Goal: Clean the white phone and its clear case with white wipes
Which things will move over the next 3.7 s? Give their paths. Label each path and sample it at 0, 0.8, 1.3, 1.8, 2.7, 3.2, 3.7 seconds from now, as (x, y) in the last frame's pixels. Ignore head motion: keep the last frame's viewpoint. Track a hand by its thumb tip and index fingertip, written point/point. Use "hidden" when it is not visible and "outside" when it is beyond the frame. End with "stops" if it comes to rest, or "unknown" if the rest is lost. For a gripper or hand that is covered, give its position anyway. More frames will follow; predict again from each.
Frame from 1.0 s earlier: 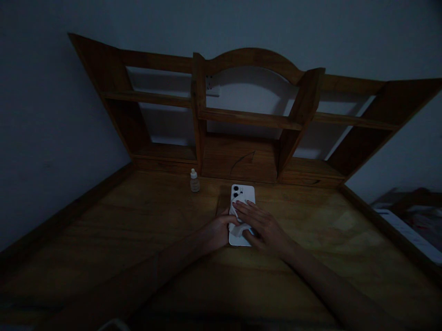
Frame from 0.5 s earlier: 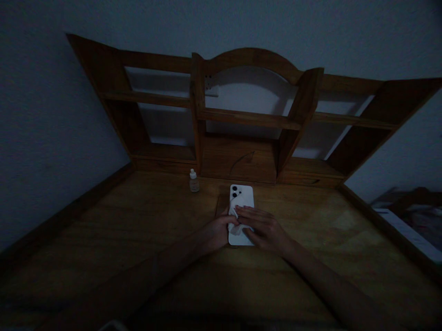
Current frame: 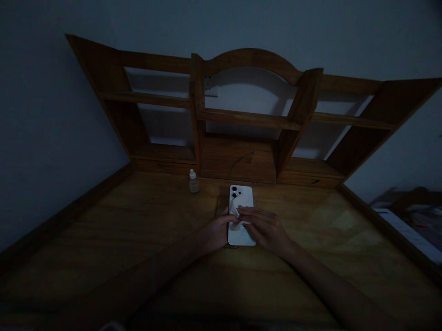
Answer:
white wipe: (240, 211) (245, 200) (239, 201) (235, 204) stops
right hand: (248, 225)/(239, 219) (254, 216)/(245, 204) (249, 222)/(237, 209) (248, 226)/(234, 215) (247, 227)/(235, 216) (248, 227)/(236, 214) (244, 229)/(233, 213)

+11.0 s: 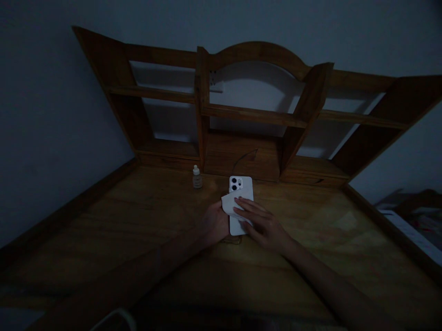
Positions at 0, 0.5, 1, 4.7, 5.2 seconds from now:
right hand: (246, 225)/(235, 211) (249, 219)/(239, 200) (247, 226)/(232, 213) unknown

